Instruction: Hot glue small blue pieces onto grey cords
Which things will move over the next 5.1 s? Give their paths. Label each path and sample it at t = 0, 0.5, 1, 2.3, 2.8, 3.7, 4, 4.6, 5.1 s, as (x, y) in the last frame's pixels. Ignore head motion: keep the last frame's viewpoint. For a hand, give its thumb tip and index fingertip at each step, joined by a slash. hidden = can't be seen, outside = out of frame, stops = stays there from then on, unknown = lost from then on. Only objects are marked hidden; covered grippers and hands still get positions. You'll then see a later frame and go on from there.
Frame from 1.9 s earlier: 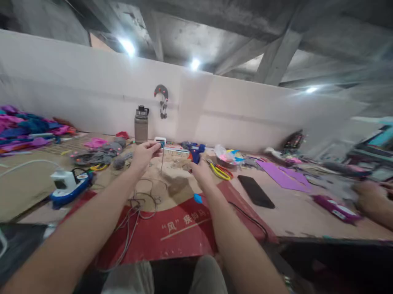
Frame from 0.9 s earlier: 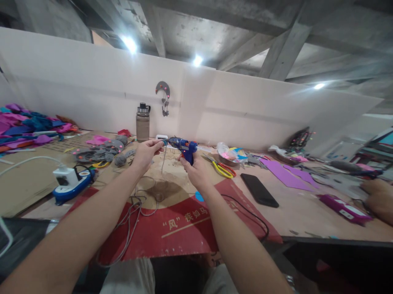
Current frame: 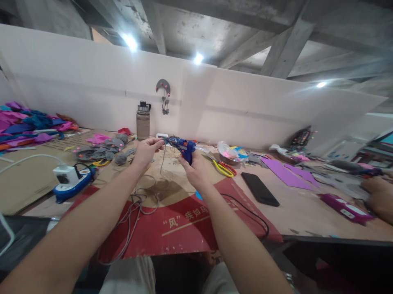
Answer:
blue hot glue gun: (185, 147) (185, 147) (185, 148) hidden (192, 164) hidden hidden hidden hidden
small blue piece: (165, 141) (165, 141) (166, 141) (164, 140) (165, 141) (173, 144) (174, 146) (174, 147) (176, 148)
left hand: (165, 141)/(165, 141) (165, 140)/(165, 141) (165, 140)/(165, 141) (164, 140)/(163, 142) (165, 140)/(165, 141) (173, 143)/(173, 144) (174, 143)/(174, 145) (174, 145)/(174, 146) (176, 147)/(177, 145)

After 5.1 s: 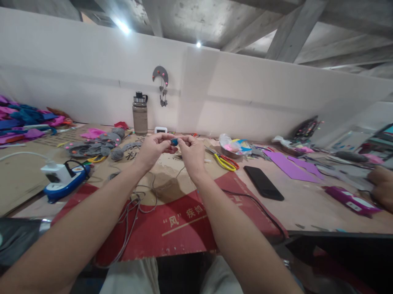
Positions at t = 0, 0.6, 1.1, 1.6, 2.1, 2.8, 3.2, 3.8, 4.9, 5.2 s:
small blue piece: (174, 142) (173, 146) (173, 148) (172, 146) (173, 147) (167, 140) (159, 134) (151, 130) (147, 125) (150, 127)
left hand: (174, 141)/(176, 139) (172, 144)/(174, 146) (174, 147)/(177, 146) (173, 144)/(175, 145) (174, 146)/(177, 147) (167, 137)/(167, 137) (158, 132)/(158, 132) (148, 129)/(147, 128) (145, 125)/(144, 124) (148, 126)/(147, 125)
right hand: (180, 139)/(176, 139) (177, 143)/(174, 145) (176, 145)/(174, 146) (176, 144)/(176, 141) (177, 145)/(176, 146) (174, 146)/(172, 149) (172, 148)/(169, 153) (163, 172)/(164, 177) (195, 148)/(195, 155) (194, 166)/(196, 166)

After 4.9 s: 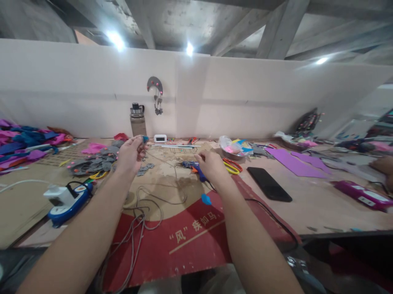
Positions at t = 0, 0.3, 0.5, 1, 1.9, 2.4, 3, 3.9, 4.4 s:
blue hot glue gun: (194, 167) (194, 166) (193, 165) (189, 144) (179, 149) (176, 153) stops
small blue piece: (146, 139) (148, 141) (153, 142) (153, 146) stops
left hand: (143, 139)/(143, 138) (147, 140)/(145, 139) (151, 141)/(149, 140) (153, 144)/(151, 144) (152, 144)/(151, 144) (154, 144)/(153, 145) (157, 145)/(156, 146) (155, 144)/(154, 145) (154, 143)/(153, 144)
right hand: (195, 157)/(197, 163) (197, 174)/(198, 173) (192, 172)/(193, 171) (185, 157)/(182, 151) (176, 161)/(175, 156) (174, 163)/(173, 156) (175, 162)/(174, 153) stops

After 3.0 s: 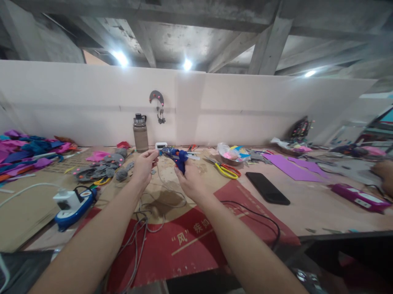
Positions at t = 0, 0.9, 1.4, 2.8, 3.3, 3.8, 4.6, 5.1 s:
blue hot glue gun: (178, 157) (179, 156) (179, 157) (192, 163) (199, 174) stops
small blue piece: (160, 153) (159, 151) (158, 151) (159, 151) (167, 153) (170, 154) (171, 156) (175, 156)
left hand: (160, 151)/(159, 152) (158, 149)/(157, 151) (157, 149)/(156, 150) (157, 149)/(156, 150) (164, 153)/(166, 151) (168, 153)/(169, 152) (170, 154)/(171, 154) (173, 155)/(175, 155)
right hand: (177, 166)/(175, 158) (177, 166)/(176, 155) (178, 166)/(177, 157) (191, 168)/(193, 169) (166, 157)/(172, 153) (174, 155)/(173, 158) (176, 155)/(176, 159) (180, 153)/(179, 156)

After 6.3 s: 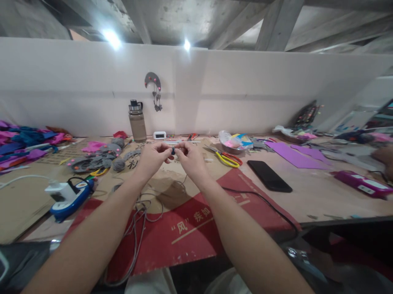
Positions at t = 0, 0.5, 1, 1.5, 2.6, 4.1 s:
blue hot glue gun: (199, 163) (199, 163) (199, 163) (199, 163) (193, 148) (178, 146)
small blue piece: (173, 151) (176, 152) (165, 147) (145, 137) (155, 139) (158, 140)
left hand: (174, 149)/(174, 150) (176, 149)/(178, 150) (166, 145)/(167, 146) (142, 135)/(142, 135) (153, 137)/(152, 137) (159, 140)/(157, 140)
right hand: (177, 149)/(175, 149) (180, 148)/(180, 151) (173, 152)/(170, 150) (156, 172)/(151, 176) (194, 157)/(195, 153) (179, 156)/(177, 150)

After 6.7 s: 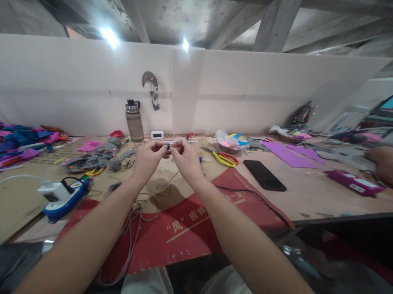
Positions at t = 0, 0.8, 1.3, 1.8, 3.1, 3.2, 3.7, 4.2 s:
right hand: (172, 147)/(172, 149) (172, 146)/(173, 149) (175, 147)/(175, 150) (173, 151)/(173, 152) (172, 150)/(171, 157) (172, 150)/(170, 157) (172, 149)/(172, 156) (172, 148)/(176, 150)

